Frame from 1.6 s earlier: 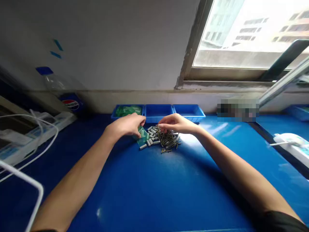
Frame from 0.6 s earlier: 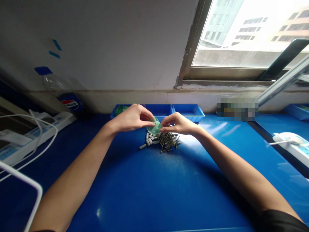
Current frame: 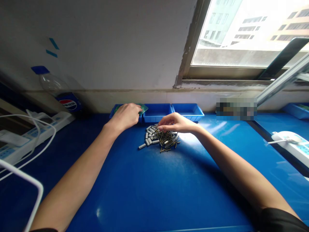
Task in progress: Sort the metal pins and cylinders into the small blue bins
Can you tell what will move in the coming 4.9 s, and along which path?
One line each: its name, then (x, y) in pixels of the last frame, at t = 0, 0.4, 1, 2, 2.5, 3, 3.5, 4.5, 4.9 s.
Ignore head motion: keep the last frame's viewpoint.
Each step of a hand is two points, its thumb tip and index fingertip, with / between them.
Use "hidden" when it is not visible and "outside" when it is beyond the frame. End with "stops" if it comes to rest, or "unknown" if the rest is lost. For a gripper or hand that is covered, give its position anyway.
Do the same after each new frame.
left hand: (137, 113)/(144, 112) (137, 113)/(144, 110) (142, 111)/(145, 112) (146, 137)/(148, 136) (146, 139)/(147, 136) (154, 141)/(151, 139) (153, 142)/(153, 142) (168, 132)/(168, 136) (167, 132)/(164, 136)
right hand: (159, 130)/(158, 130) (158, 131)/(158, 131) (158, 130)/(158, 131) (179, 134)/(177, 133) (179, 148)/(179, 139) (177, 143)/(177, 137) (183, 142)/(182, 137) (180, 135)/(180, 131) (180, 123)/(180, 121)

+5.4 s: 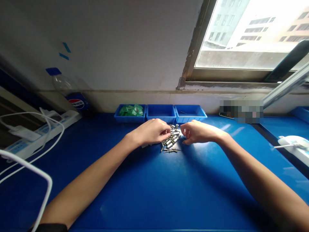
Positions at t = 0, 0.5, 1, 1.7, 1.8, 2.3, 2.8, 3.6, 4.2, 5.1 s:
thin metal pin: (183, 137) (181, 133) (177, 135) (187, 116) hidden hidden hidden hidden hidden hidden
left hand: (169, 134)/(167, 138) (170, 137)/(175, 129) (168, 136)/(169, 136) (174, 149)/(172, 149) (174, 148)/(171, 149) (169, 150)/(170, 148) (168, 145)/(172, 145) (170, 140)/(168, 137) (175, 151)/(178, 151) (170, 137)/(170, 135)
right hand: (186, 143)/(186, 138) (179, 136)/(180, 132) (175, 137)/(174, 136) (186, 120)/(187, 111) (186, 121)/(185, 114) (188, 126)/(186, 122) (187, 126)/(185, 123) (175, 140)/(173, 136) (189, 123)/(189, 112) (183, 130)/(181, 125)

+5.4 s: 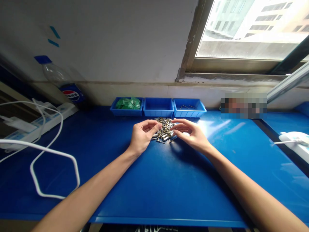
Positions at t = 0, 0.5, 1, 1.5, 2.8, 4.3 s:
left hand: (163, 125)/(160, 125) (166, 128)/(162, 128) (167, 131)/(166, 132) (170, 143)/(175, 144) (165, 135)/(166, 133) (161, 133)/(160, 132)
right hand: (173, 132)/(171, 123) (171, 133)/(169, 128) (174, 128)/(172, 127) (187, 116)/(186, 110) (170, 135)/(167, 133) (171, 134)/(168, 126)

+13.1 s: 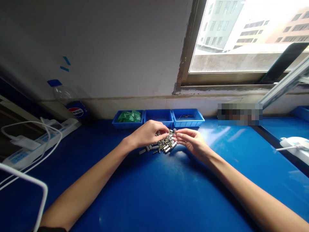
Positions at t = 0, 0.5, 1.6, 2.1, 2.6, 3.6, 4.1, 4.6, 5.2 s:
left hand: (169, 135)/(170, 136) (168, 132)/(170, 130) (154, 142)/(154, 144) (158, 140)/(156, 141) (158, 139)/(159, 141) (170, 131)/(168, 132) (169, 130)/(167, 131) (153, 140)/(155, 140) (154, 137)/(154, 139)
right hand: (178, 135)/(176, 132) (179, 132)/(177, 130) (182, 129)/(180, 126) (182, 130)/(179, 128) (182, 130)/(179, 128) (172, 138)/(174, 136) (174, 136)/(174, 133) (183, 126)/(184, 119) (180, 131)/(178, 130)

